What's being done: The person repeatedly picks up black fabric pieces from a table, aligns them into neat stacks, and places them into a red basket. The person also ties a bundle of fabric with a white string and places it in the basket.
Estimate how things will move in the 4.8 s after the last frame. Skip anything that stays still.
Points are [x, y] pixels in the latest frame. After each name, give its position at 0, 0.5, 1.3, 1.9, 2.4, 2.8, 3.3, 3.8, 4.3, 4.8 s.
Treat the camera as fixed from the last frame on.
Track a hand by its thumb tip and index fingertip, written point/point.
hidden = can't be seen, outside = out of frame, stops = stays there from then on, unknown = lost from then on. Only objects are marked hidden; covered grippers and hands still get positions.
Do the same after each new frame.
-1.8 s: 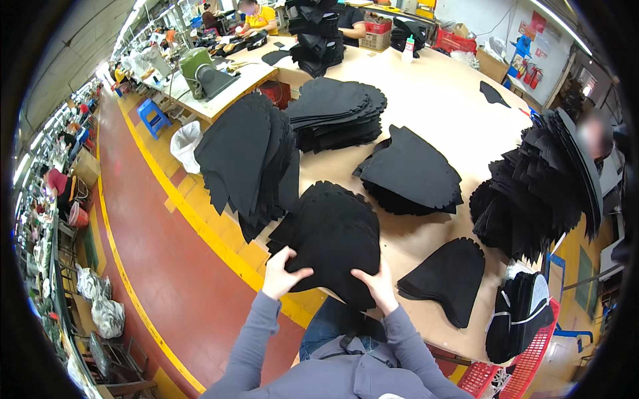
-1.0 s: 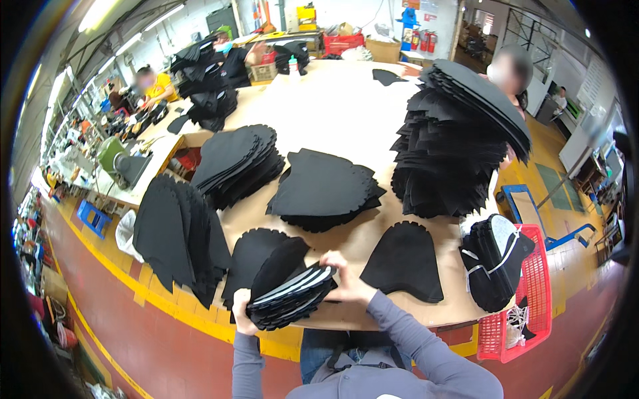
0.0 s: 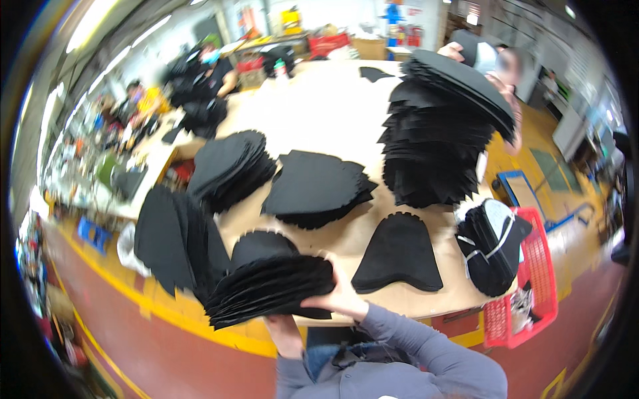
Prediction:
thick stack of black fabric pieces with grey patches: [272, 289] [294, 308] [273, 292] [268, 268] [301, 304] [285, 279] [301, 304] [303, 301] stops
left hand: [264, 308]/[261, 288] [265, 308]/[250, 289] [263, 310]/[240, 305] [239, 324]/[232, 281] [247, 304]/[216, 285] [246, 294]/[273, 274] [306, 302]/[315, 289] [312, 310]/[320, 293] [314, 319]/[320, 303] [316, 324]/[319, 310]
right hand: [301, 305]/[311, 258] [364, 242]/[329, 225] [309, 295]/[306, 252] [350, 253]/[347, 217] [382, 223]/[336, 204] [306, 312]/[308, 254] [330, 313]/[317, 282] [339, 305]/[330, 278] [324, 324]/[327, 285] [336, 310]/[319, 299]

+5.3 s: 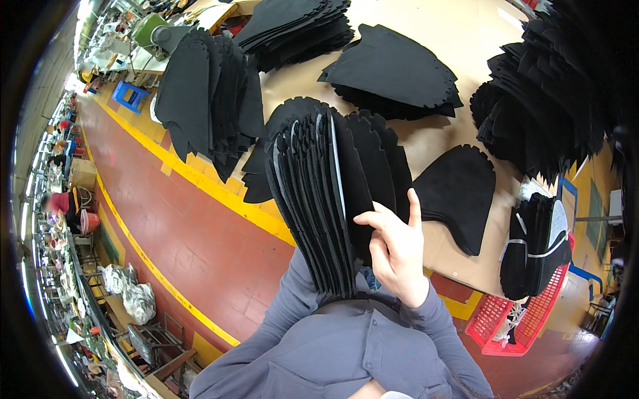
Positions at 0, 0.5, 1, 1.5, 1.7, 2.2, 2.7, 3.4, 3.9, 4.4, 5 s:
right hand: [365, 234]/[363, 214] [380, 232]/[367, 214] [355, 239]/[357, 216] [373, 232]/[358, 213] [344, 242]/[352, 209] [341, 249]/[350, 212] [353, 240]/[358, 208] [354, 236]/[357, 211] [345, 244]/[359, 202] [346, 244]/[348, 222] [344, 241]/[350, 222]

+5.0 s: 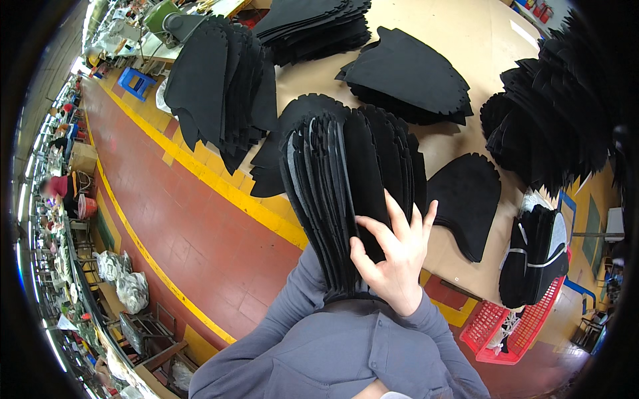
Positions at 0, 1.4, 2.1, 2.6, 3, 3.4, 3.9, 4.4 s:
right hand: [355, 240]/[362, 221] [351, 246]/[363, 223] [357, 240]/[365, 219] [361, 241]/[365, 224] [372, 234]/[370, 226] [354, 243]/[364, 223] [354, 242]/[364, 223] [371, 239]/[372, 219]

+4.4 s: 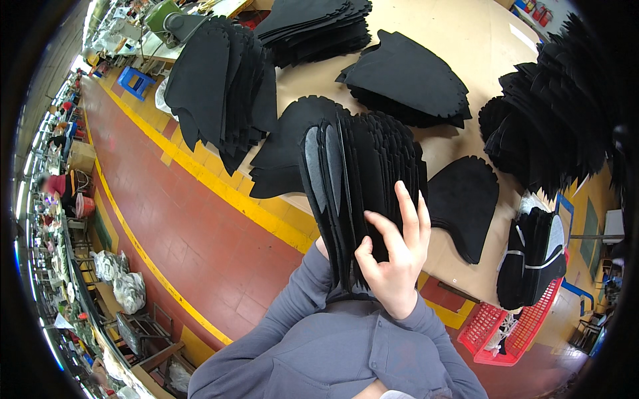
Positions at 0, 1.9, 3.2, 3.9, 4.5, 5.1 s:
thick stack of black fabric pieces with grey patches: [360, 198] [496, 229] [466, 243] [462, 283] [448, 199] [440, 198]
right hand: [373, 240]/[374, 219] [508, 272]/[532, 268] [484, 257]/[479, 224] [502, 262]/[497, 223] [480, 213]/[493, 214] [458, 245]/[479, 214]

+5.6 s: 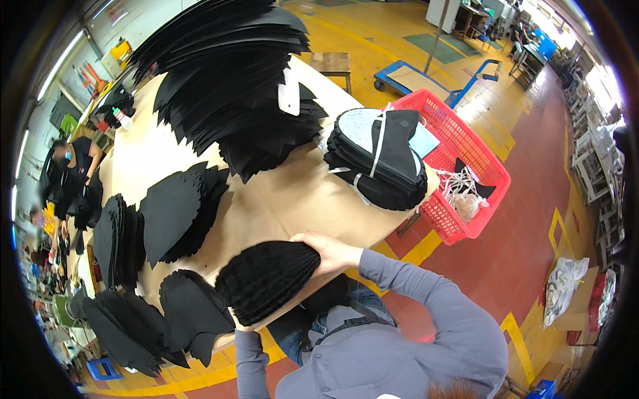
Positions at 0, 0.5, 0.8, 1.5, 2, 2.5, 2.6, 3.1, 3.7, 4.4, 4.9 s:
thick stack of black fabric pieces with grey patches: [268, 279] [271, 270] [268, 276] [275, 265] [275, 265] [275, 265] [275, 265] [275, 265] [309, 306] [277, 283] [277, 283]
white string: hidden hidden [450, 195] [469, 199] [255, 324] [279, 291] [283, 275] [287, 262] [316, 291] [219, 305] [243, 294]
left hand: [254, 300]/[241, 286] [255, 296]/[260, 290] [245, 306]/[240, 297] [223, 306]/[220, 296] [310, 328]/[302, 298] [264, 303]/[246, 277] [277, 293]/[281, 279] [258, 296]/[263, 289] [296, 315]/[300, 307] [260, 302]/[257, 295] [259, 293]/[252, 274]
right hand: [304, 277]/[289, 242] [352, 224]/[351, 208] [450, 183]/[452, 182] [484, 188]/[484, 184] [313, 321]/[298, 319] [293, 269]/[293, 266] [294, 259]/[295, 258] [319, 234]/[318, 237] [325, 268]/[319, 270] [315, 245]/[302, 256] [297, 239]/[310, 238]

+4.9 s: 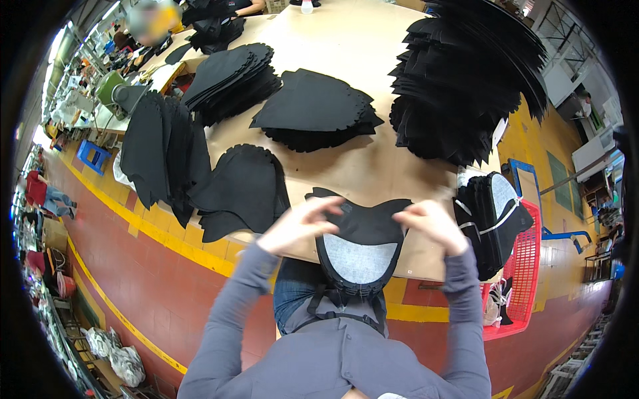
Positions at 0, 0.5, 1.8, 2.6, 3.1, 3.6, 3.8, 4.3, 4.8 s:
white string: [316, 221] [357, 234] [322, 232] [319, 233] [334, 239] [325, 226] [327, 230] [325, 238] [340, 245]
left hand: [335, 234]/[343, 214] [364, 243]/[371, 233] [321, 228]/[328, 230] [310, 232]/[316, 232] [314, 230]/[322, 227] [322, 226]/[326, 224] [320, 234]/[323, 231] [315, 233]/[320, 234] [306, 222]/[310, 221]
right hand: [397, 223]/[403, 231] [343, 227]/[361, 231] [331, 231]/[327, 232] [340, 213]/[332, 228] [352, 243]/[344, 247] [329, 237]/[329, 231] [330, 238]/[332, 235] [331, 246]/[337, 247] [354, 262]/[359, 261]

